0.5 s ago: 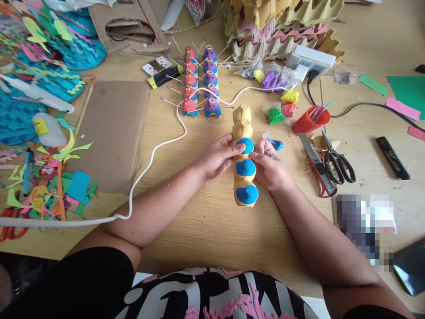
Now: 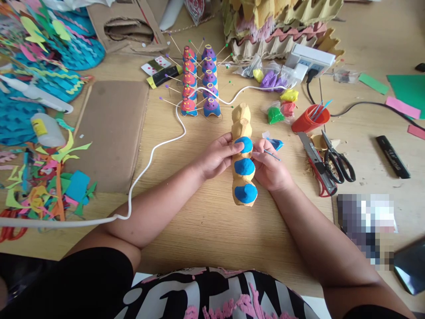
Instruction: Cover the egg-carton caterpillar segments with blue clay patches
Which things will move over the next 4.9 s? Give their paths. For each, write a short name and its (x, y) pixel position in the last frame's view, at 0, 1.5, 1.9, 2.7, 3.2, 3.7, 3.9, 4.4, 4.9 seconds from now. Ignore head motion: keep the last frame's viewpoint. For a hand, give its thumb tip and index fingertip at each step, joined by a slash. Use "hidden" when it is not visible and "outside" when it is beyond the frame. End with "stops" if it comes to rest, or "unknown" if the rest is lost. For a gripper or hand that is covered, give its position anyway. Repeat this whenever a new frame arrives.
left hand: (248, 143)/(246, 138) (247, 142)/(244, 124) (248, 144)/(247, 126) (248, 145)/(249, 128) (246, 141)/(252, 129) (249, 144)/(254, 133) (247, 145)/(253, 133) (252, 151)/(251, 143) (252, 142)/(252, 138)
right hand: (249, 152)/(262, 154) (253, 146)/(265, 152) (251, 148)/(263, 152) (256, 144)/(264, 151) (258, 145)/(263, 152) (255, 148)/(263, 152) (255, 147)/(262, 152) (251, 151)/(260, 153) (255, 146)/(261, 152)

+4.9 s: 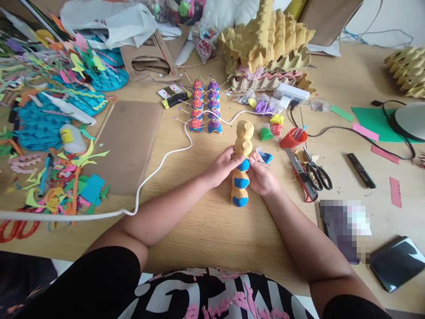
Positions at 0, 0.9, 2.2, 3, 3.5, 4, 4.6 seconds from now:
yellow egg-carton strip with blue clay patches: (242, 164) (243, 167) (236, 173) stops
thin blue sculpting tool: (262, 163) hidden (257, 176) (254, 174) (255, 172) (257, 174) (255, 177)
left hand: (247, 154)/(247, 152) (247, 156)/(247, 153) (243, 176)/(242, 161) (239, 170)/(239, 160) (240, 163)/(240, 158) (240, 168)/(240, 155) (235, 162)/(239, 157)
right hand: (249, 157)/(255, 163) (249, 157)/(253, 164) (242, 170)/(249, 172) (238, 167)/(247, 170) (241, 166)/(247, 170) (242, 167)/(250, 171) (237, 171)/(248, 175)

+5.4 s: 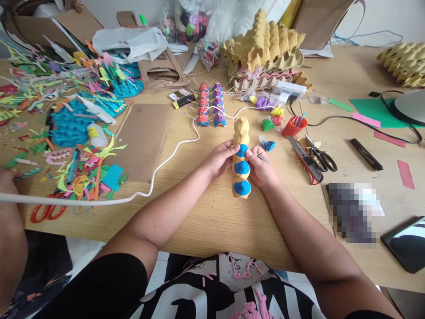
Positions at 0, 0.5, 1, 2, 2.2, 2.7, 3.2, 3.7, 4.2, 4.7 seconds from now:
left hand: (242, 144)/(244, 145) (246, 148)/(246, 145) (245, 148)/(246, 143) (245, 151)/(246, 144) (245, 148)/(246, 146) (243, 151)/(244, 147) (243, 151)/(242, 148) (246, 148)/(247, 145) (241, 144)/(243, 136) (245, 145)/(243, 139)

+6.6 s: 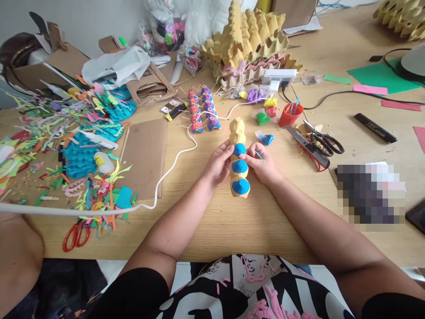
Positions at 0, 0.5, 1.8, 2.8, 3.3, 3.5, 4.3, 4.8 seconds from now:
right hand: (236, 155)/(254, 156) (237, 154)/(254, 157) (247, 147)/(255, 153) (244, 148)/(255, 152) (242, 148)/(255, 153) (243, 144)/(256, 152) (243, 143)/(256, 152) (242, 149)/(255, 152)

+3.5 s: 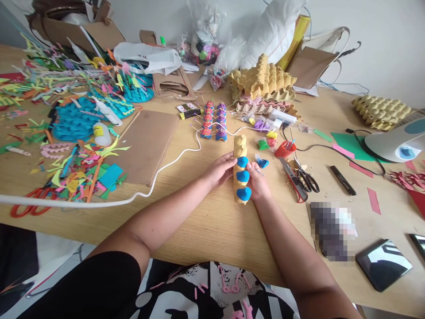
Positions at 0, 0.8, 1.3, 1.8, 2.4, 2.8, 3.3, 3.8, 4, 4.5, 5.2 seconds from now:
yellow egg-carton strip with blue clay patches: (242, 169) (242, 169) (240, 168) (241, 168) (239, 169) (238, 170) (233, 167) (233, 167) (234, 168) stops
left hand: (240, 158)/(243, 154) (242, 162)/(243, 154) (241, 163)/(241, 156) (240, 162)/(242, 154) (241, 163)/(242, 156) (236, 153)/(240, 157) (232, 152)/(234, 157) (234, 153)/(235, 158) stops

